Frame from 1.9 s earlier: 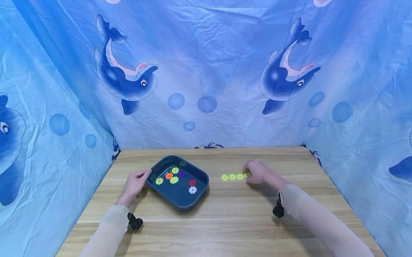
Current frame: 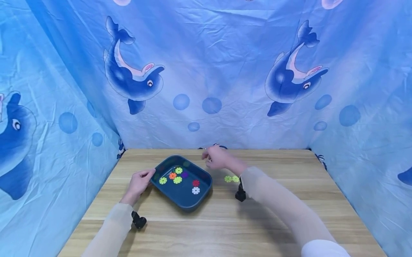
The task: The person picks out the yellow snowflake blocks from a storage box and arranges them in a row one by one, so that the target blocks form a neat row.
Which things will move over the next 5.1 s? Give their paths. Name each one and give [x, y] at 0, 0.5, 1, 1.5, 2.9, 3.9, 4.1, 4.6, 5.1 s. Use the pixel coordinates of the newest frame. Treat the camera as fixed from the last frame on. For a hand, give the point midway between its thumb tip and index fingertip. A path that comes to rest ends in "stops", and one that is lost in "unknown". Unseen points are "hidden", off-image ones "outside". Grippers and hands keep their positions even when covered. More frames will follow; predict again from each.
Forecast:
yellow snowflake block: [177, 180] [177, 180] [177, 180] [178, 182] [192, 172] [221, 158] [227, 159] [239, 162] [248, 165]
right hand: [200, 161] [183, 170] [173, 184] [173, 192] [186, 176] [216, 162] [221, 163] [233, 165] [243, 169]

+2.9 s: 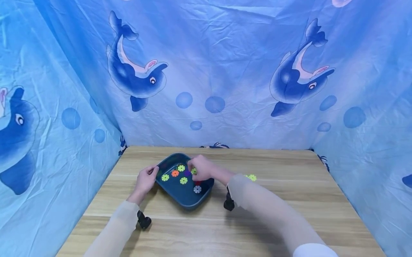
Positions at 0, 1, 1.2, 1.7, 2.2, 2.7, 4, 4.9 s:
yellow snowflake block: [194, 171] [224, 158] [230, 159] [241, 163] [250, 166] [258, 171] [259, 177] [260, 179]
right hand: [187, 176] [218, 162] [223, 163] [235, 166] [245, 170] [253, 174] [255, 180] [234, 166]

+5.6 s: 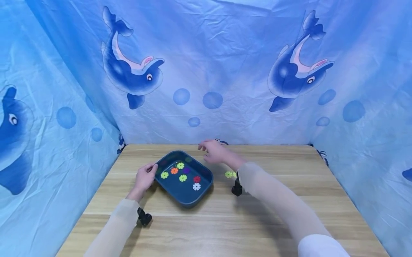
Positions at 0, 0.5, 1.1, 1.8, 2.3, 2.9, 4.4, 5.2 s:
yellow snowflake block: [180, 166] [180, 166] [180, 166] [180, 170] [184, 175] [186, 177] [229, 150] [251, 154]
right hand: [197, 153] [176, 160] [170, 170] [175, 176] [179, 177] [180, 180] [224, 154] [245, 156]

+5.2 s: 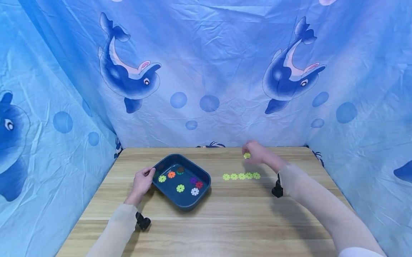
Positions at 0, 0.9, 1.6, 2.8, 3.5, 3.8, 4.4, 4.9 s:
yellow snowflake block: [247, 156] [259, 163] [263, 170] [262, 173] stops
right hand: [242, 158] [255, 166] [260, 174] [260, 176] [231, 161] [216, 157] [190, 161] [182, 168]

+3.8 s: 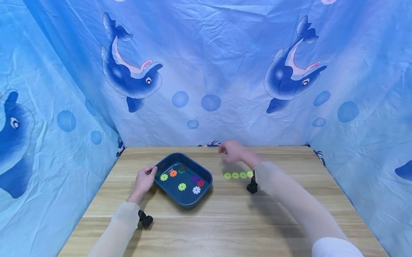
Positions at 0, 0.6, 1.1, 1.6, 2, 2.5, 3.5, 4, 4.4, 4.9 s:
yellow snowflake block: [182, 186] [182, 186] [182, 186] [182, 186] [182, 186] [180, 187] [181, 179] [184, 168] [197, 160] [213, 156]
right hand: [217, 156] [192, 159] [184, 167] [175, 176] [172, 182] [174, 189] [174, 183] [177, 171] [190, 163] [207, 159]

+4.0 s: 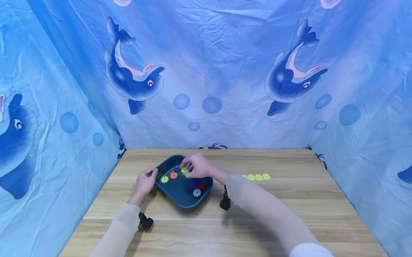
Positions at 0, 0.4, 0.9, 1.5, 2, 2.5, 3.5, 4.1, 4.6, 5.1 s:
yellow snowflake block: [185, 170] [198, 162] [214, 158] [232, 160] [249, 164] [261, 167] [272, 175] stops
right hand: [178, 173] [191, 165] [208, 162] [227, 163] [244, 166] [256, 169] [268, 178] [270, 179] [265, 176] [243, 165]

